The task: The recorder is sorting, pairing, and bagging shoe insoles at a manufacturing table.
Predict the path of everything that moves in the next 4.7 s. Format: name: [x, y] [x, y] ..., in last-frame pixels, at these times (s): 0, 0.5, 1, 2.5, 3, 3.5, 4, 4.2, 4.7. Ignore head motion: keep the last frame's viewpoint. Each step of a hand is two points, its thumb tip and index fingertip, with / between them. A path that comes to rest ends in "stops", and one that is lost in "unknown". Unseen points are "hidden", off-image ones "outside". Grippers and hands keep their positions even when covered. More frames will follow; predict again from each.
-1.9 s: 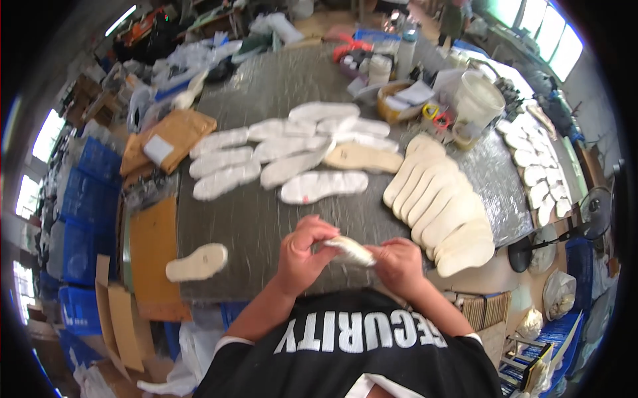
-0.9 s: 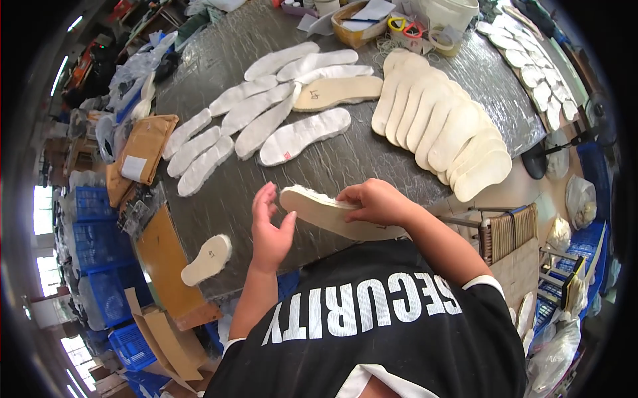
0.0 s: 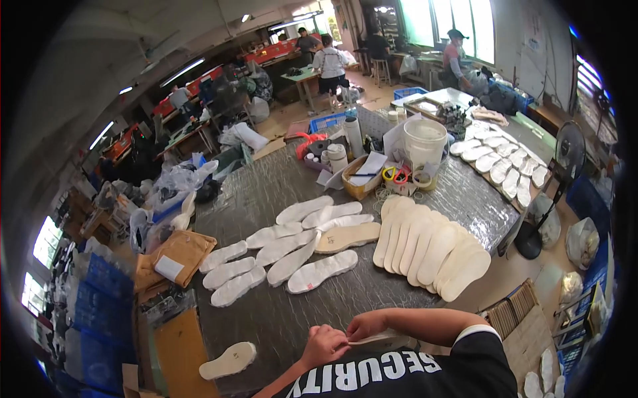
fleece-lined beige insole: [371, 340] [368, 341] [367, 342] [350, 347] [357, 355] [366, 359] [364, 357] [359, 352] [339, 351]
left hand: [348, 350]/[346, 344] [348, 353]/[344, 348] [353, 354]/[347, 349] [339, 349]/[335, 347] [348, 350]/[345, 349] [358, 357]/[356, 354] [356, 359]/[356, 352] [353, 357]/[354, 352] [349, 363]/[349, 363]
right hand: [348, 344]/[352, 346] [345, 344]/[349, 342] [353, 350]/[355, 346] [370, 349]/[362, 336] [377, 355]/[371, 346] [367, 354]/[368, 354] [362, 355]/[367, 355] [359, 359]/[362, 358] [357, 357]/[356, 353]

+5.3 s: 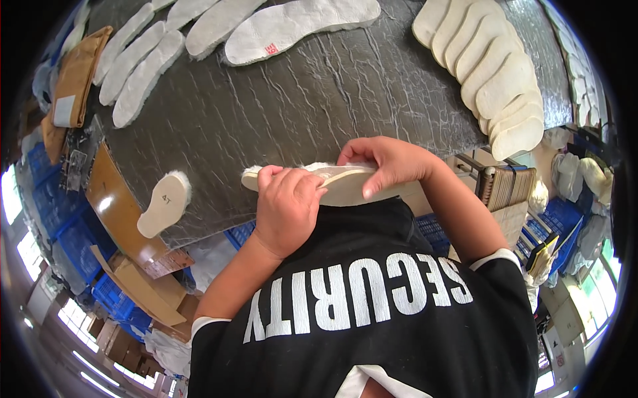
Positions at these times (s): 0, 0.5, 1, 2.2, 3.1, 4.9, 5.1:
fleece-lined beige insole: [337, 185] [342, 204] [345, 216] [339, 230] [308, 166] [139, 210] [120, 213]
fleece-lined beige insole: [164, 204] [164, 204] [164, 204] [164, 204] [164, 204] [194, 178] [155, 165]
left hand: [320, 190]/[319, 183] [328, 195]/[324, 191] [331, 207]/[329, 203] [334, 233]/[330, 218] [320, 200]/[294, 164] [172, 210]/[153, 196] [158, 205]/[151, 191]
right hand: [356, 193]/[342, 166] [361, 204]/[347, 187] [359, 217]/[350, 199] [352, 227]/[352, 214] [330, 187]/[331, 161] [333, 136]/[331, 126] [334, 140]/[332, 131]

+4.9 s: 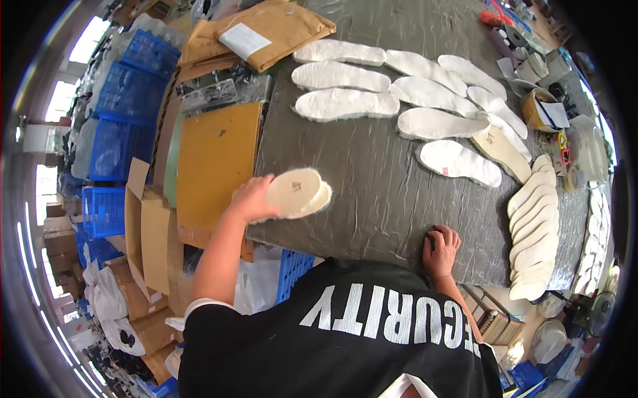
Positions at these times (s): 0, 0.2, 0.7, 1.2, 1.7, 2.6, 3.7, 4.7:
fleece-lined beige insole: [287, 192] [263, 177] [287, 164] stops
fleece-lined beige insole: [314, 202] [288, 164] hidden hidden hidden hidden hidden hidden
white fleece insole liner: [346, 103] [346, 103] [345, 104] [366, 167] [433, 230] [439, 242] [437, 247] [449, 239]
beige insole marked 47: [534, 251] [534, 251] [534, 251] [534, 251] [534, 251] [537, 247] [460, 245] [450, 249]
left hand: [274, 209]/[267, 186] [268, 196]/[263, 180] [300, 97]/[300, 91] [332, 188]/[338, 194] [384, 216]/[393, 209] [474, 248]/[484, 244] [412, 266]/[430, 233] [407, 264]/[426, 233]
right hand: [427, 241]/[431, 234] [425, 244]/[429, 237] [423, 244]/[426, 238] [390, 221]/[396, 214] [437, 241]/[438, 232] [513, 261]/[515, 262] [449, 268]/[452, 251] [450, 262]/[451, 246]

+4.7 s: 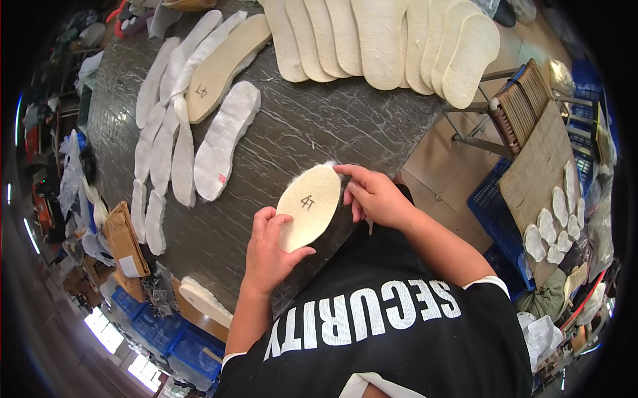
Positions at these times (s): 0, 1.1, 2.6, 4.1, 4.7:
white fleece insole liner: [327, 167] [288, 209] [269, 231] [263, 221] [271, 225]
beige insole marked 47: [308, 207] [284, 225] [260, 241] stops
left hand: [313, 254]/[287, 220] [296, 258]/[272, 228] [268, 243]/[276, 238] [260, 237]/[262, 238] [256, 248]/[259, 249]
right hand: [349, 187]/[333, 171] [347, 222]/[305, 190] [288, 231]/[278, 228] [286, 217]/[275, 212] [294, 228]/[291, 213]

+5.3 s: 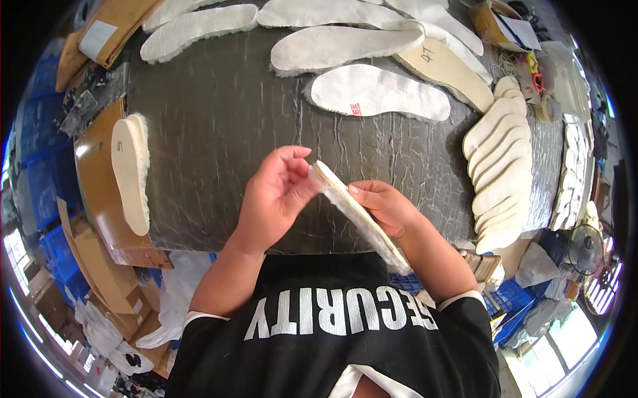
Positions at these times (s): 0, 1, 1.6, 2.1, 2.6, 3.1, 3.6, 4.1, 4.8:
white fleece insole liner: [355, 219] [349, 245] [341, 241] [337, 243] [327, 248] [320, 249] [323, 249] [333, 223] [346, 188]
beige insole marked 47: [361, 211] [356, 226] [353, 230] [346, 233] [334, 235] [340, 227] [348, 217] [356, 207] [343, 208]
left hand: [323, 187]/[309, 158] [344, 231]/[340, 222] [343, 233]/[348, 229] [332, 237]/[338, 236] [321, 237]/[327, 236] [312, 240]/[317, 240] [320, 228]/[324, 225] [326, 224]/[338, 215] [325, 218]/[323, 181]
right hand: [348, 186]/[338, 200] [361, 234]/[360, 229] [353, 228]/[347, 234] [348, 230]/[345, 237] [331, 231]/[332, 237] [327, 237]/[328, 232] [332, 239]/[332, 233] [352, 243]/[354, 232] [344, 220]/[369, 184]

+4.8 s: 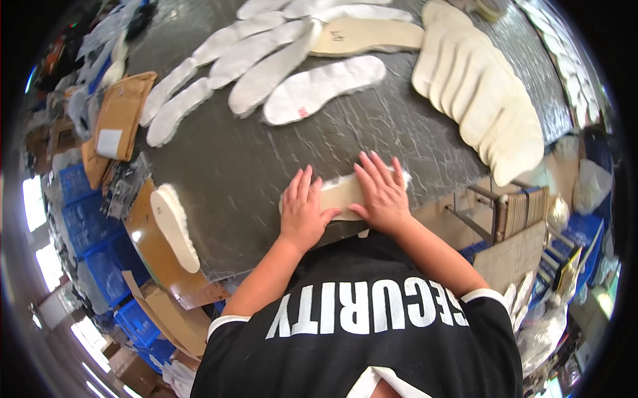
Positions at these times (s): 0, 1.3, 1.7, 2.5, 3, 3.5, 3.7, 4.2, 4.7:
beige insole marked 47: [342, 196] [177, 216] stops
white fleece liner with red stamp: [323, 88] [337, 158] [360, 151] [360, 151] [368, 161] [372, 169] stops
beige insole marked 47: hidden hidden [516, 155] [473, 115] [335, 166] [346, 165] stops
left hand: [336, 212]/[319, 181] [339, 126]/[348, 107] [439, 150]/[454, 141] [464, 94]/[479, 111] [317, 210]/[306, 151] [323, 204]/[321, 149] stops
right hand: [353, 207]/[359, 168] [335, 200]/[351, 192] [481, 180]/[497, 168] [450, 224]/[462, 209] [389, 165]/[384, 147] [386, 167]/[380, 148] stops

